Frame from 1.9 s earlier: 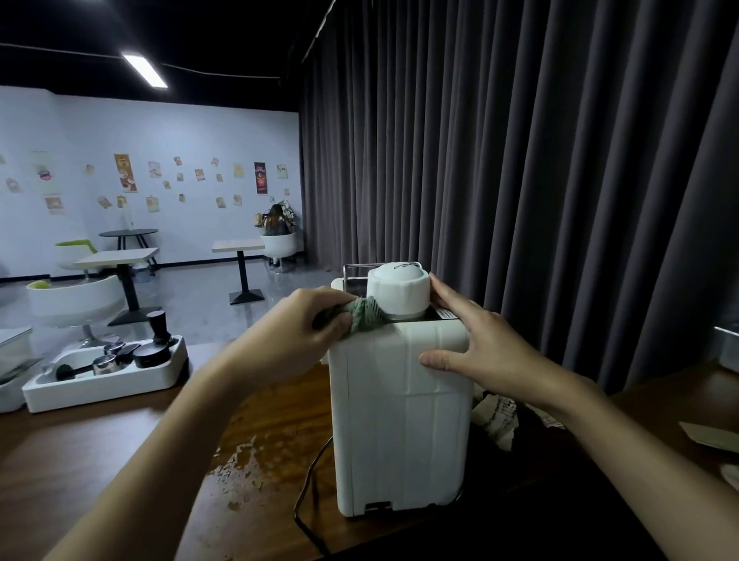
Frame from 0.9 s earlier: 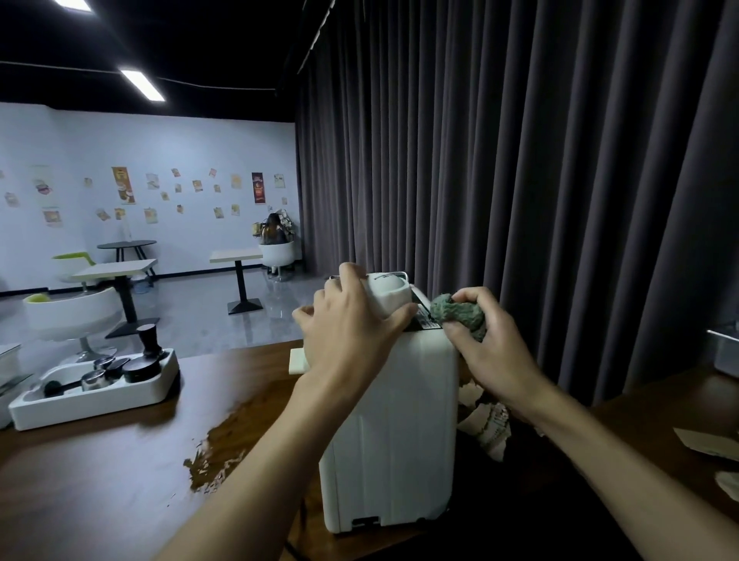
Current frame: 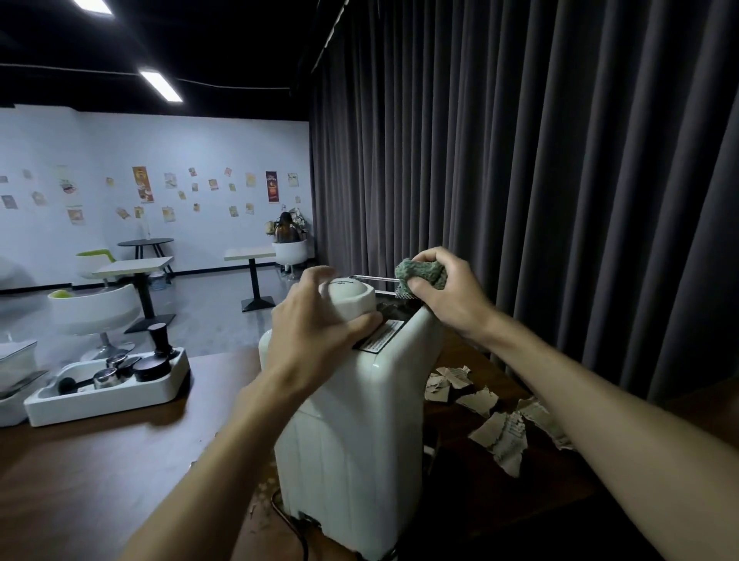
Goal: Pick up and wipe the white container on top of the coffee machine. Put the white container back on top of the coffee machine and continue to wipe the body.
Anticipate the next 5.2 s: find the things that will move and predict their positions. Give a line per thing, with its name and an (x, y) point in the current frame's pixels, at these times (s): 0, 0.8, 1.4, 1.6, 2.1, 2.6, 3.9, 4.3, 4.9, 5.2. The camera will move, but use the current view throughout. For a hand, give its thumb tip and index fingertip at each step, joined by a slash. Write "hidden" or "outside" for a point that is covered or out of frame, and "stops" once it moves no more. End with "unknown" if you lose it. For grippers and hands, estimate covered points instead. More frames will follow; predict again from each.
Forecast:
white coffee machine: (352, 416) (332, 433) (325, 406) (328, 402) (342, 408) (320, 427) (300, 418) stops
green cloth: (419, 275) (406, 301) (383, 319) (416, 300) (418, 283) (390, 307) (263, 377) (289, 358) (318, 374) (300, 387)
left hand: (379, 316)/(338, 270) (319, 289)/(324, 280) (313, 298)/(316, 275) (313, 297)/(308, 263) (383, 352)/(373, 326) (319, 352)/(306, 342) (216, 321)/(269, 326) (213, 323)/(269, 324) (225, 329)/(266, 324) (226, 331)/(267, 323)
right hand: (409, 279)/(411, 266) (395, 300)/(395, 286) (370, 317)/(373, 304) (402, 295)/(402, 280) (411, 280)/(409, 278) (383, 305)/(394, 289) (276, 395)/(265, 369) (292, 381)/(295, 350) (304, 387)/(311, 368) (289, 404)/(304, 387)

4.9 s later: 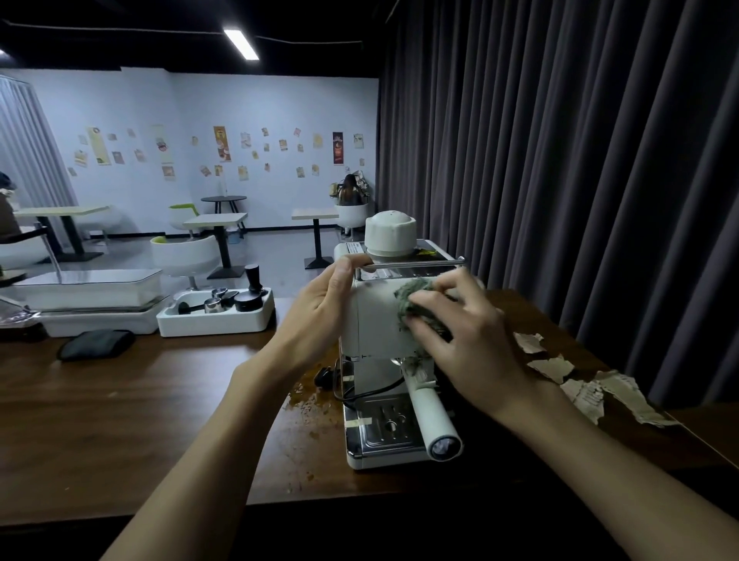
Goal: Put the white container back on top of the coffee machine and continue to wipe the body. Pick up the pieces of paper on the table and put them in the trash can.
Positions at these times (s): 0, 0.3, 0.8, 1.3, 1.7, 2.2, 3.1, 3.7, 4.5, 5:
white coffee machine: (396, 347) (396, 347) (396, 347) (396, 347) (396, 347) (396, 347) (396, 347) (378, 334) (374, 333) (387, 334)
green cloth: (420, 307) (404, 316) (367, 331) (434, 319) (404, 296) (452, 307) (395, 435) (431, 436) (455, 445) (460, 451)
left hand: (347, 256)/(378, 256) (348, 257)/(380, 255) (339, 245)/(373, 254) (337, 245)/(373, 252) (339, 249)/(372, 255) (356, 307)/(351, 257) (351, 458)/(345, 417) (349, 460)/(340, 421) (437, 469)/(439, 449) outside
right hand: (407, 316)/(414, 300) (393, 329)/(407, 316) (354, 339)/(370, 325) (421, 334)/(434, 323) (401, 311)/(399, 290) (443, 325)/(443, 294) (387, 445)/(383, 425) (413, 438)/(411, 420) (453, 459)/(459, 420) outside

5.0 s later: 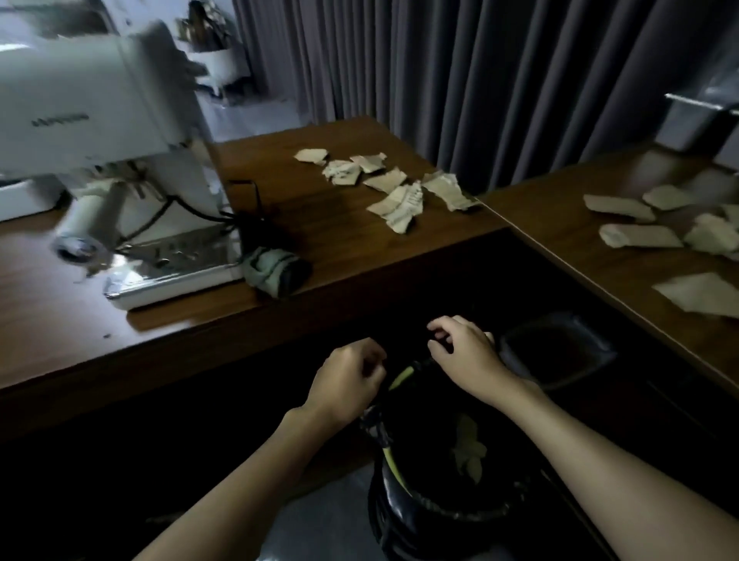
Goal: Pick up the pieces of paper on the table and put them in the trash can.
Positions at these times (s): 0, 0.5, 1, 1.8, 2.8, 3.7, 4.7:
trash can with black liner: (448, 451) (454, 451) (484, 494) (480, 340) (463, 316) stops
large torn cardboard piece: (398, 206) (398, 206) (398, 206) (398, 206) (417, 206) (469, 367) (469, 367)
long torn cardboard strip: (449, 191) (449, 191) (449, 191) (449, 191) hidden (423, 213) (435, 293)
left hand: (381, 364)/(386, 354) (391, 421)/(384, 413) (441, 356)/(453, 336) (405, 273)/(416, 248) (388, 266)/(399, 244) (385, 270)/(393, 245) (384, 272)/(392, 246)
right hand: (429, 339)/(426, 327) (508, 438)/(515, 411) (491, 380)/(489, 317) (445, 214)/(434, 205) (429, 201)/(432, 174) (445, 202)/(433, 202) (439, 201)/(428, 202)

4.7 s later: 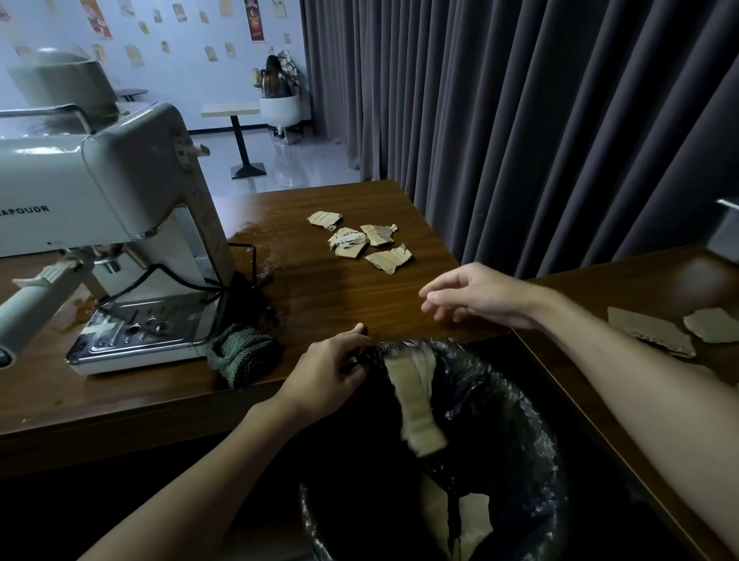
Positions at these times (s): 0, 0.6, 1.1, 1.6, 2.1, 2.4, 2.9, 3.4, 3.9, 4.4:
trash can with black liner: (432, 457) (436, 447) (437, 449) (435, 454) (437, 450) (433, 442) (433, 438) (431, 447) (431, 455) (422, 449)
long torn cardboard strip: (416, 399) (424, 430) stops
tapered cardboard scrap: (389, 258) (383, 271) (395, 290) (412, 304) hidden hidden hidden hidden hidden hidden
rectangular cardboard scrap: (350, 249) (350, 249) (350, 249) (350, 249) (350, 249) (350, 249) (359, 277) (395, 297) (419, 321) hidden
ragged cardboard scrap: (346, 238) (346, 238) (346, 238) (346, 238) (346, 238) (346, 238) (351, 253) (357, 254) stops
right hand: (428, 300)/(419, 296) (393, 268)/(387, 254) (396, 289)/(390, 285) (410, 298)/(402, 280) (372, 284)/(365, 260) (348, 269)/(349, 240) (361, 267)/(357, 272) (377, 299)/(382, 270) (403, 302)/(393, 291) (371, 287)/(367, 265)

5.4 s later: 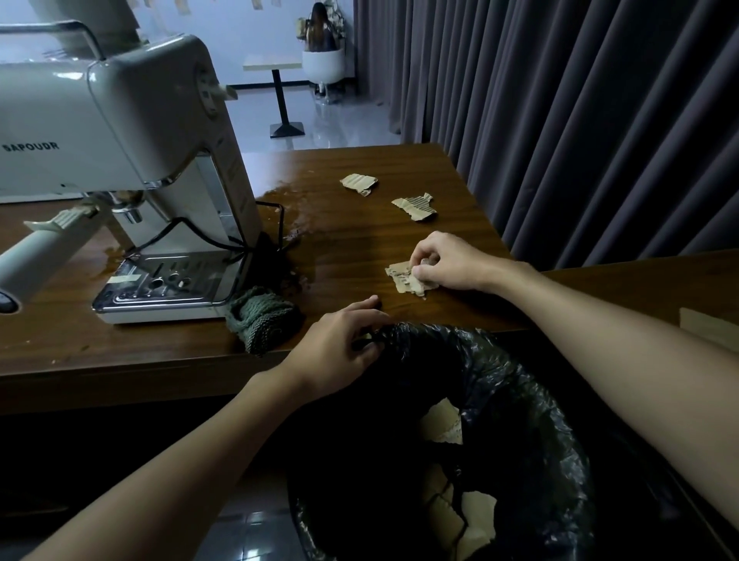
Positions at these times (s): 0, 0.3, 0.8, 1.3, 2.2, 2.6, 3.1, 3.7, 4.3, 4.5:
trash can with black liner: (440, 445) (439, 449) (438, 450) (440, 437) (437, 450) (435, 456) (397, 459) (404, 437) (395, 415) (397, 421)
ragged cardboard scrap: (409, 279) (426, 280) (428, 420) hidden hidden hidden hidden hidden hidden hidden
corrugated cardboard scrap: (415, 207) (415, 207) (415, 207) (415, 207) (427, 267) (444, 281) (407, 308) (400, 440) stops
left hand: (379, 343)/(396, 315) (380, 344)/(395, 315) (379, 344)/(398, 317) (380, 344)/(398, 315) (378, 344)/(397, 315) (379, 345)/(397, 315) (349, 344)/(368, 321) stops
right hand: (411, 273)/(407, 271) (435, 280)/(423, 266) (430, 299)/(411, 302) (412, 236)/(416, 213) (424, 270)/(423, 240) (439, 279)/(439, 255) (403, 300)/(389, 276) (375, 234)/(381, 210) (356, 204)/(363, 190) (359, 210)/(364, 206)

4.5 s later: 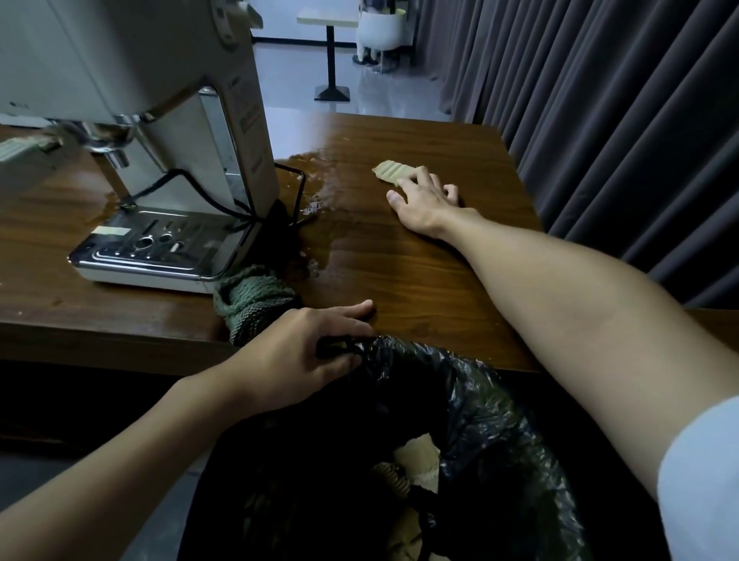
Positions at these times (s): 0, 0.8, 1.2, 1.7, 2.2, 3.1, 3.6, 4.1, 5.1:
trash can with black liner: (393, 457) (388, 507) (423, 519) outside outside outside outside outside outside
square ribbed cardboard scrap: (394, 172) (428, 264) (501, 309) outside hidden hidden hidden hidden hidden
left hand: (356, 356)/(379, 325) (357, 358)/(385, 325) (385, 346)/(404, 315) (544, 415)/(590, 398) (634, 484)/(688, 480) (627, 505)/(690, 505) (620, 502)/(681, 502) (615, 499)/(672, 497) (640, 556)/outside
right hand: (391, 190)/(398, 187) (440, 280)/(451, 226) (514, 321)/(509, 280) (726, 549)/(725, 467) outside outside outside outside outside

